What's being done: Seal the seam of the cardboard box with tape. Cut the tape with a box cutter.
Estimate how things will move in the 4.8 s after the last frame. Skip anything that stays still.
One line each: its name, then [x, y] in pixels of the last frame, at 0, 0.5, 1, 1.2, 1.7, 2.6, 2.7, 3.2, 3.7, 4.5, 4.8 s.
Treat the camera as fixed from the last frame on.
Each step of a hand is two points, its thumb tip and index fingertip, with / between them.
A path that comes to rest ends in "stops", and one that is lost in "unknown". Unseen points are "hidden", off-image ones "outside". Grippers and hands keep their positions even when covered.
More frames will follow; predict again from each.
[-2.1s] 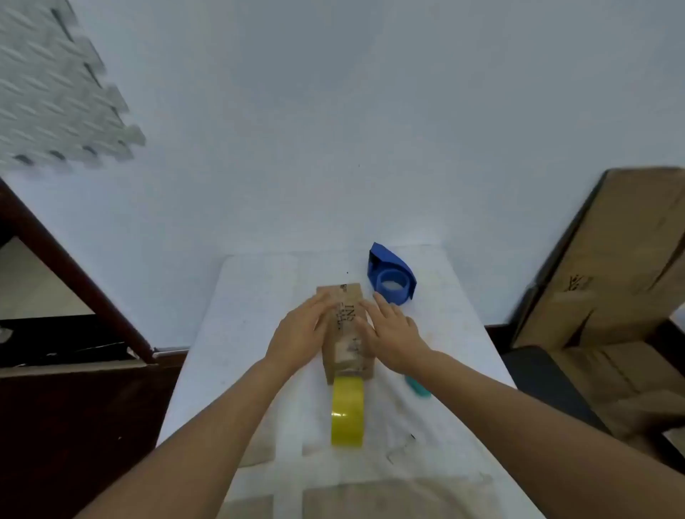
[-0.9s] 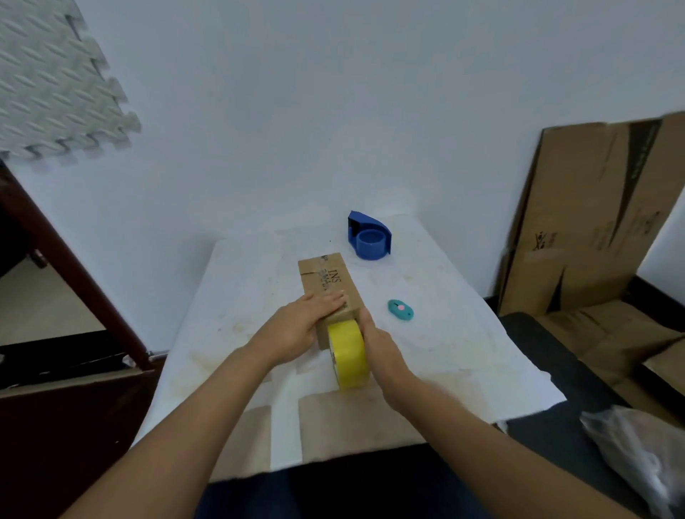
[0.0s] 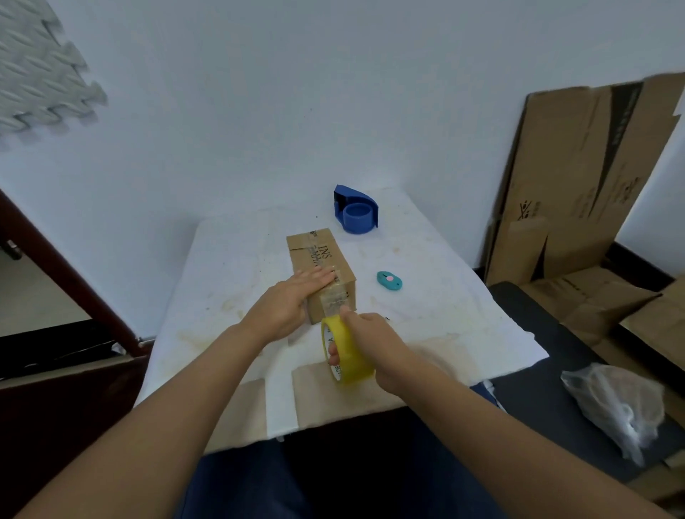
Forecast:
yellow tape roll: [346, 348] [346, 350] [340, 346] [338, 336] [338, 336] [338, 336] [338, 336] [343, 340] [333, 349] [326, 351] [327, 351]
small teal box cutter: [390, 280] [390, 280] [390, 280] [390, 280] [387, 278] [337, 251] [336, 252] [331, 251] [333, 250] [357, 263] [355, 270]
left hand: [301, 298]/[332, 271] [332, 280]/[333, 270] [333, 295]/[336, 275] [331, 296]/[335, 276] [331, 298]/[336, 277] [293, 284]/[302, 301] [313, 291]/[323, 322] [337, 303]/[345, 323] [334, 310]/[345, 316] stops
right hand: [341, 308]/[332, 327] [339, 313]/[331, 326] [338, 297]/[331, 330] [382, 286]/[375, 301] [381, 277]/[390, 279] [325, 285]/[323, 276] [323, 293]/[325, 278] [323, 296]/[322, 275] [322, 293]/[323, 273] [355, 259]/[347, 263] [349, 264]/[352, 280]

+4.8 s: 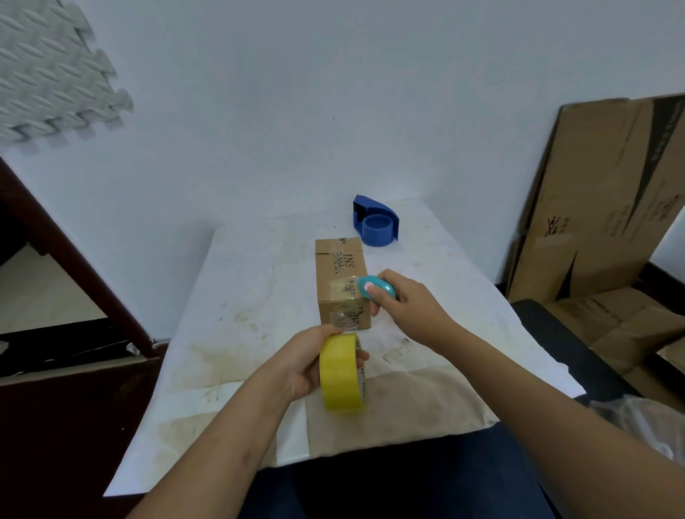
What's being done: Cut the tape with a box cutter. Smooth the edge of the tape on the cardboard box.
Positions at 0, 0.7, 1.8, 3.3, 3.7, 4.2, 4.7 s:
yellow tape roll: [342, 372] [341, 375] [341, 375] [380, 346] [415, 342] [475, 301] [471, 311]
small teal box cutter: [376, 288] [351, 312] [352, 314] [421, 307] [441, 308] [470, 285] [438, 291]
left hand: [346, 330]/[359, 338] [345, 334]/[356, 341] [343, 334]/[356, 346] [376, 317]/[385, 312] [408, 304]/[418, 299] [389, 305]/[398, 292] [322, 276]/[341, 272]
right hand: [370, 282]/[372, 299] [344, 313]/[350, 310] [362, 315]/[364, 318] [396, 301]/[393, 307] [412, 304]/[412, 297] [467, 286]/[461, 282] [433, 293]/[429, 283]

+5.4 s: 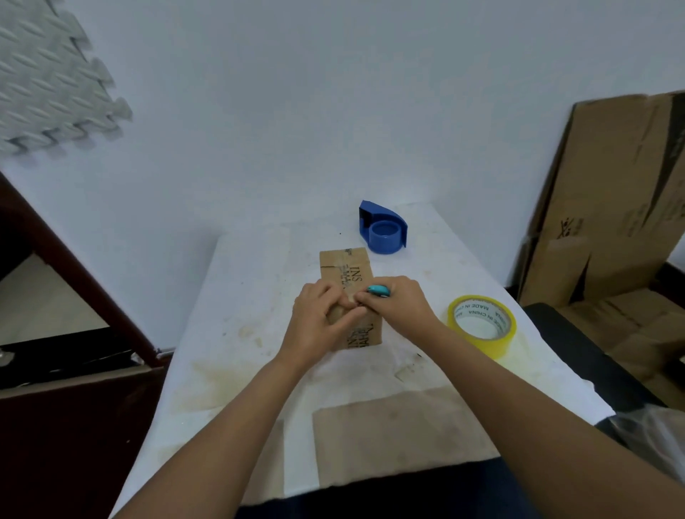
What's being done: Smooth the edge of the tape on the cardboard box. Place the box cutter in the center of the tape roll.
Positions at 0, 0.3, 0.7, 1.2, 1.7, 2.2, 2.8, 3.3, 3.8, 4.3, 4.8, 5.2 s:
yellow tape roll: [482, 325] [482, 325] [482, 325] [482, 325] [482, 325] [482, 325] [481, 327] [484, 326] [465, 342] [452, 365] stops
small teal box cutter: [378, 290] [378, 292] [379, 294] [377, 293] [376, 294] [376, 298] [481, 315] [471, 337] [501, 319] [486, 333] [488, 320] [486, 321]
left hand: [364, 308]/[349, 312] [367, 313]/[347, 307] [359, 342]/[351, 307] [353, 341]/[350, 305] [350, 324]/[354, 294] [344, 323]/[347, 298] [428, 329]/[436, 295] [440, 331]/[447, 318] [448, 293]/[453, 297] [449, 328]/[457, 325] [441, 328]/[436, 291] [435, 331]/[435, 326]
right hand: [360, 294]/[359, 298] [361, 293]/[363, 300] [362, 291]/[361, 296] [362, 290]/[361, 292] [360, 290]/[359, 290] [365, 293]/[362, 293] [473, 317]/[465, 307] [468, 335]/[461, 316] [483, 306]/[466, 300] [454, 327]/[450, 310] [458, 314]/[462, 303] [460, 320]/[450, 317]

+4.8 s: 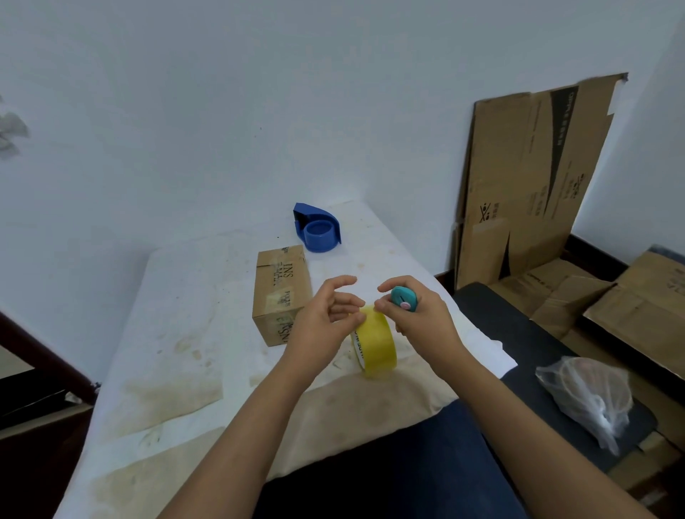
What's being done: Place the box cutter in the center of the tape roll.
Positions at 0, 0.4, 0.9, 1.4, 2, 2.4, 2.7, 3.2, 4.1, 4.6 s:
yellow tape roll: [372, 340] [373, 341] [375, 340] [376, 339] [375, 338] [373, 339] [372, 333] [376, 331] [387, 298] [387, 299]
small teal box cutter: [404, 299] [401, 300] [398, 301] [396, 299] [410, 298] [401, 319] [402, 327] [406, 314] [381, 299] [384, 290]
left hand: [364, 312]/[356, 279] [360, 315]/[359, 311] [359, 313]/[360, 297] [362, 311]/[364, 302] [361, 304]/[362, 306] [358, 309]/[359, 308] [360, 318]/[340, 302] [376, 326]/[363, 301] [301, 326]/[313, 317] [294, 333]/[306, 326]
right hand: [377, 297]/[381, 287] [380, 302]/[371, 301] [377, 303]/[367, 295] [377, 301]/[372, 298] [386, 296]/[387, 292] [373, 318]/[381, 334] [374, 326]/[378, 334] [381, 308]/[384, 323] [371, 297]/[381, 299] [390, 292]/[384, 282]

